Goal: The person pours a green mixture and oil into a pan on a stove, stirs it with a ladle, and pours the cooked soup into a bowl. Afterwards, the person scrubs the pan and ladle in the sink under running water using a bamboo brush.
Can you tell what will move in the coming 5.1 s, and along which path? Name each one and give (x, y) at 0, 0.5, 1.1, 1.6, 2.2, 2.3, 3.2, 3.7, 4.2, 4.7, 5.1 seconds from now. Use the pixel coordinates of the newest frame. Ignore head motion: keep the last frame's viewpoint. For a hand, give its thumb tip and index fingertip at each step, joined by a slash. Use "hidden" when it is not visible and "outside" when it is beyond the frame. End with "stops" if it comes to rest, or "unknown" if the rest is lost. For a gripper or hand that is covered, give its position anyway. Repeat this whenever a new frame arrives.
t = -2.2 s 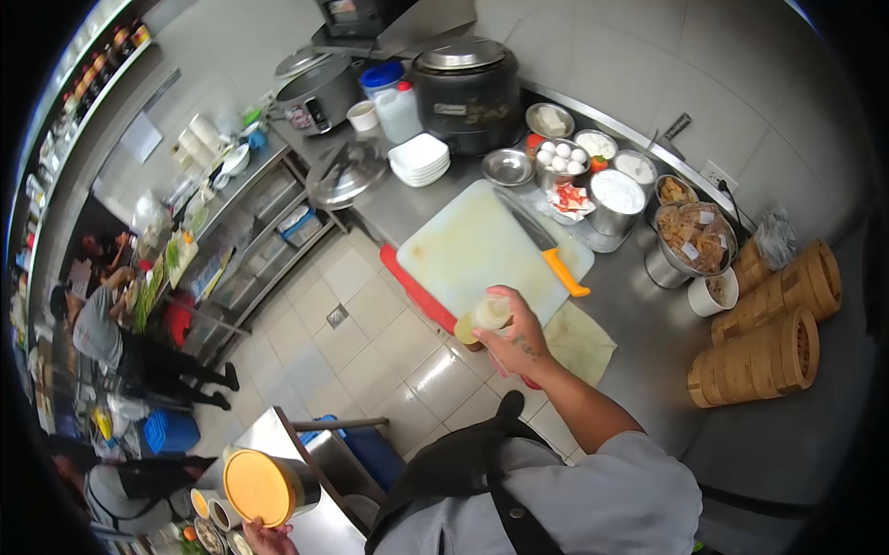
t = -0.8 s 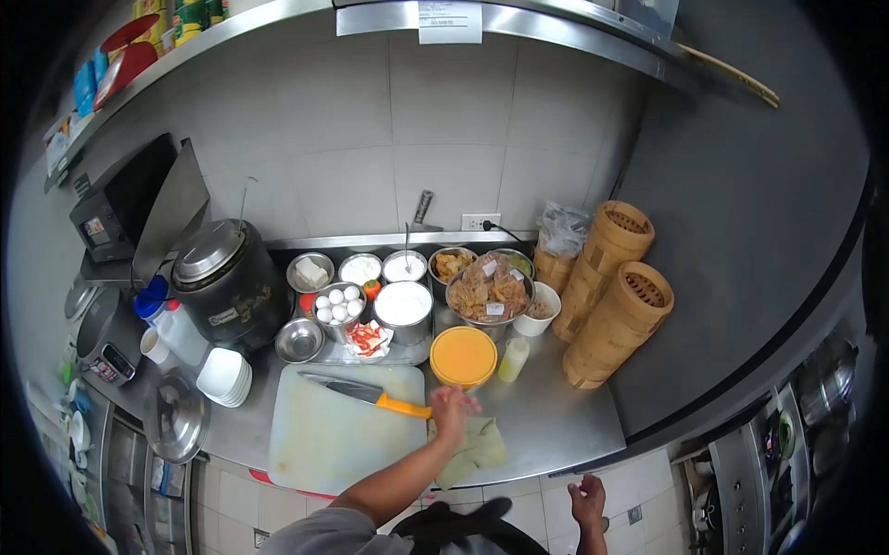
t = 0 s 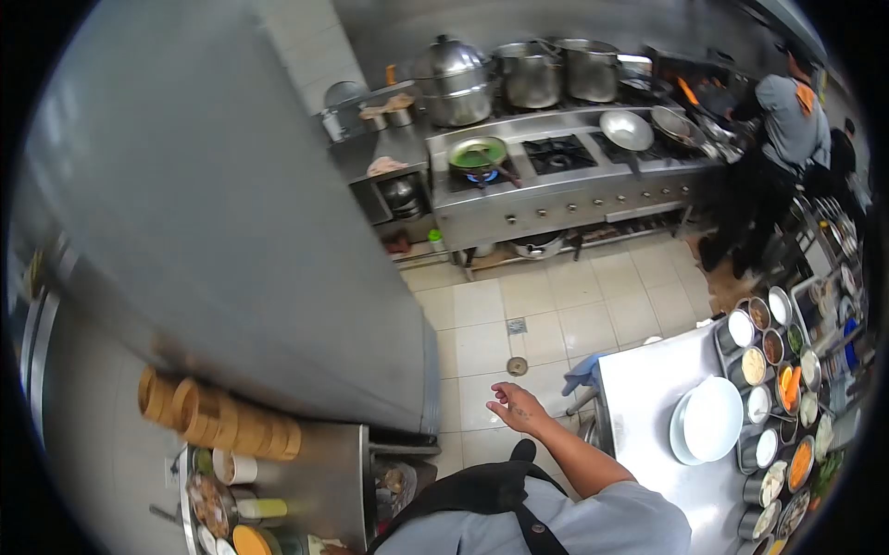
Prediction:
long metal ladle: (493, 165) (493, 165) (493, 165) (493, 165) (493, 165) (493, 165) (488, 157) (496, 163) (505, 155) (494, 146) (496, 155)
left hand: (342, 540)/(335, 542) (431, 418)/(416, 411) (441, 364)/(437, 369) (468, 247)/(463, 249) (440, 298)/(441, 302) (445, 297)/(446, 301) (446, 285)/(446, 289) (436, 257)/(436, 257) (442, 276)/(437, 284) (447, 298)/(446, 305) (441, 290)/(439, 295)
right hand: (490, 406)/(496, 389) (595, 347)/(605, 333) (612, 326)/(619, 327) (625, 320)/(629, 324) (509, 174)/(513, 160) (510, 177)/(512, 167) (503, 160)/(502, 159) (519, 170)/(518, 167) (521, 165)/(522, 165) (516, 159)/(520, 160) (523, 164)/(522, 163)

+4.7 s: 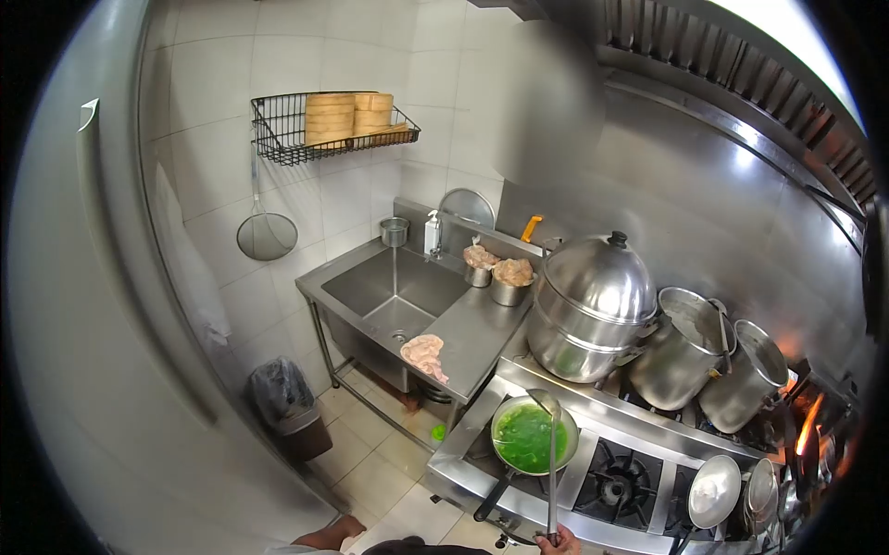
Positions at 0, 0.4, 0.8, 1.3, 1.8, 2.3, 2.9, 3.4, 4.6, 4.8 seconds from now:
long metal ladle: (553, 465) (545, 472) (570, 476) (569, 463) (560, 483) (538, 477) (541, 468) (538, 479) (571, 465) (563, 458)
right hand: (542, 539)/(548, 536) (546, 543)/(549, 535) (567, 521)/(566, 518) (567, 510)/(572, 504) (553, 541)/(565, 530) (564, 533)/(569, 517) (559, 526)/(567, 509) (563, 536)/(570, 519) (565, 511)/(570, 504) (562, 504)/(566, 498)

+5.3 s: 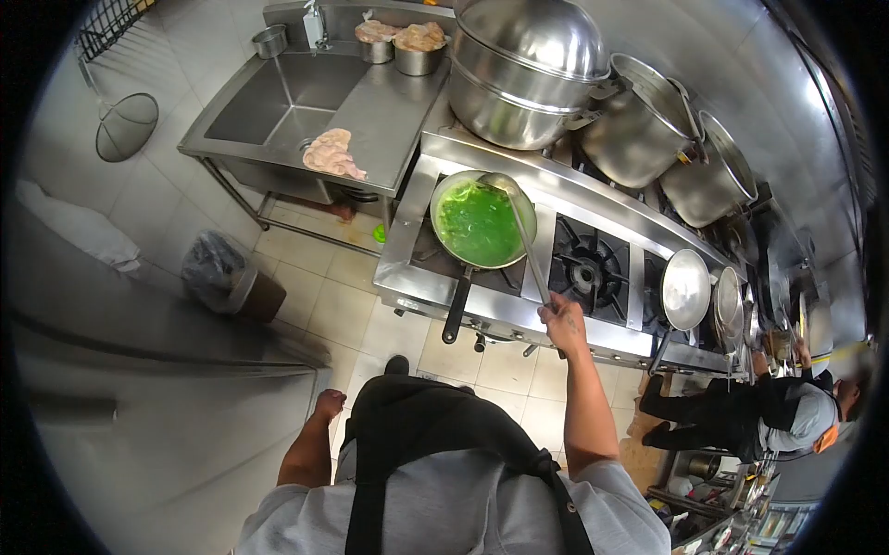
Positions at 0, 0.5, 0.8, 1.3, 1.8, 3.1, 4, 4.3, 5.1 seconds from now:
long metal ladle: (528, 246) (536, 284) (540, 261) (528, 293) (522, 258) (517, 244) (535, 288) (528, 253) (518, 287)
right hand: (542, 311)/(545, 301) (543, 351)/(540, 348) (543, 327)/(542, 323) (529, 358)/(527, 357) (530, 332)/(531, 324) (543, 312)/(546, 297) (547, 367)/(546, 358) (537, 321)/(539, 309) (567, 364)/(570, 338)

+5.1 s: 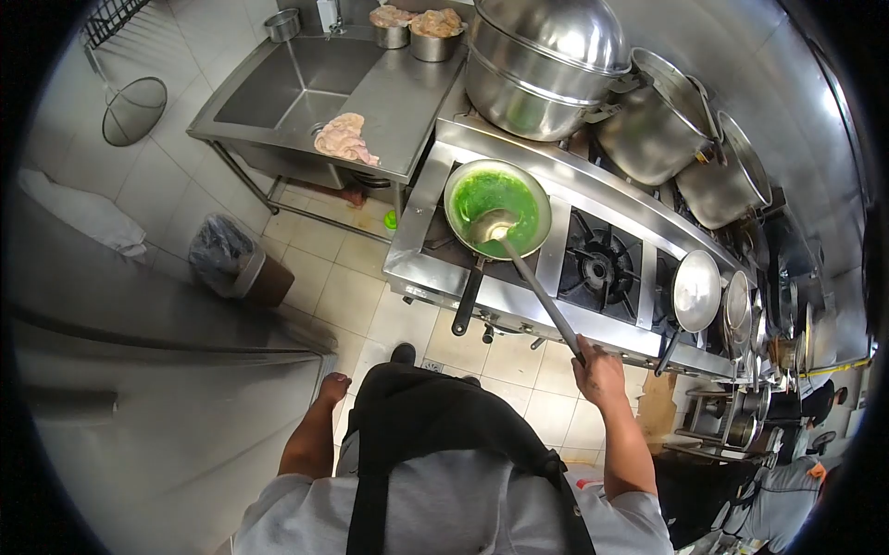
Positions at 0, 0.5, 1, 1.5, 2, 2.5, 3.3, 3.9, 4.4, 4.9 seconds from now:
long metal ladle: (532, 280) (536, 239) (523, 236) (548, 249) (558, 249) (557, 250) (553, 248) (551, 250) (553, 278) (546, 240)
right hand: (577, 361)/(582, 335) (544, 310)/(546, 299) (540, 312)/(545, 297) (558, 324)/(560, 308) (564, 328)/(565, 312) (564, 329)/(564, 314) (556, 315)/(556, 306) (553, 318)/(553, 308) (555, 344)/(551, 338) (550, 301)/(550, 297)

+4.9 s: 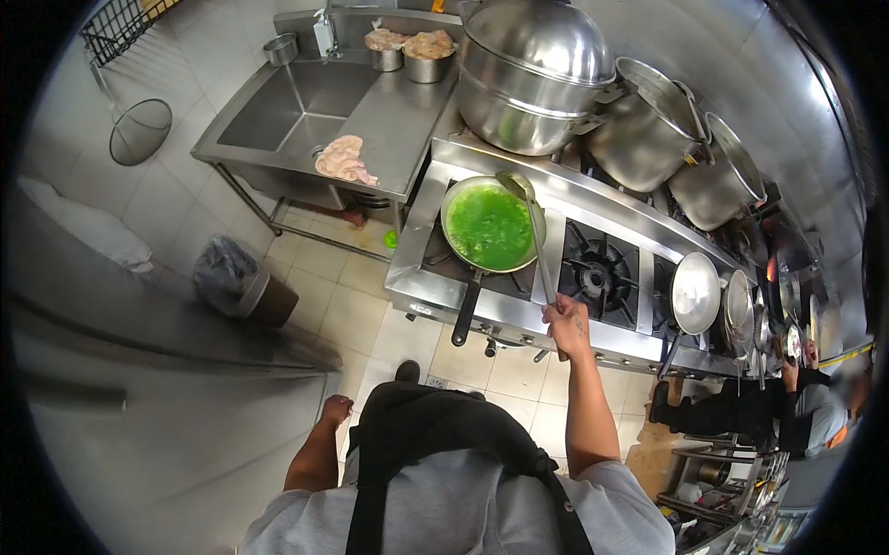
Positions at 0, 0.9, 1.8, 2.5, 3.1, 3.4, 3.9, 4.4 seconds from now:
long metal ladle: (539, 250) (528, 284) (524, 264) (535, 286) (534, 255) (527, 271) (522, 291) (518, 260)
left hand: (351, 401)/(350, 405) (354, 403)/(354, 406) (356, 406)/(356, 408) (357, 402)/(357, 403) (352, 404)/(356, 407) (357, 403)/(358, 405) (388, 364)/(390, 362) (459, 338)/(458, 330)
right hand: (546, 309)/(545, 305) (572, 359)/(578, 336) (560, 328)/(563, 317) (579, 347)/(577, 348) (555, 313)/(560, 312) (557, 327)/(557, 335) (557, 343)/(544, 343) (527, 339)/(529, 334)

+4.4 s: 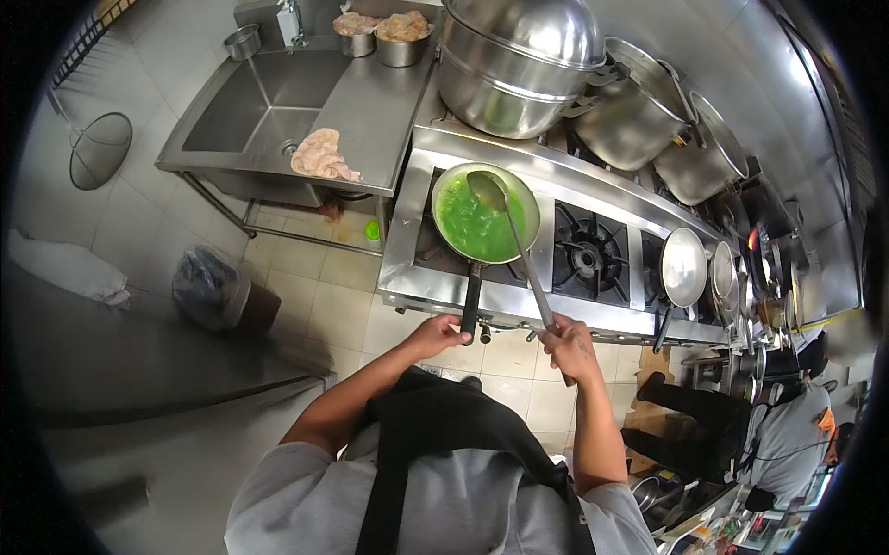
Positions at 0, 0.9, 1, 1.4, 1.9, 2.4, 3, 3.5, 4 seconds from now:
long metal ladle: (525, 255) (519, 268) (524, 273) (547, 249) (552, 238) (555, 261) (555, 248) (542, 245) (510, 261)
left hand: (466, 336)/(463, 327) (470, 343)/(468, 335) (470, 342)/(469, 335) (442, 344)/(448, 333) (456, 327)/(459, 328) (469, 316)/(483, 316) (485, 318)/(473, 316) (488, 329)/(483, 330) (471, 301)/(489, 311)
right hand: (541, 335)/(542, 329) (573, 339)/(570, 329) (578, 342)/(576, 333) (600, 327)/(599, 310) (598, 292)/(593, 279) (611, 308)/(602, 306) (603, 315)/(594, 309) (569, 312)/(566, 308) (526, 321)/(514, 318)

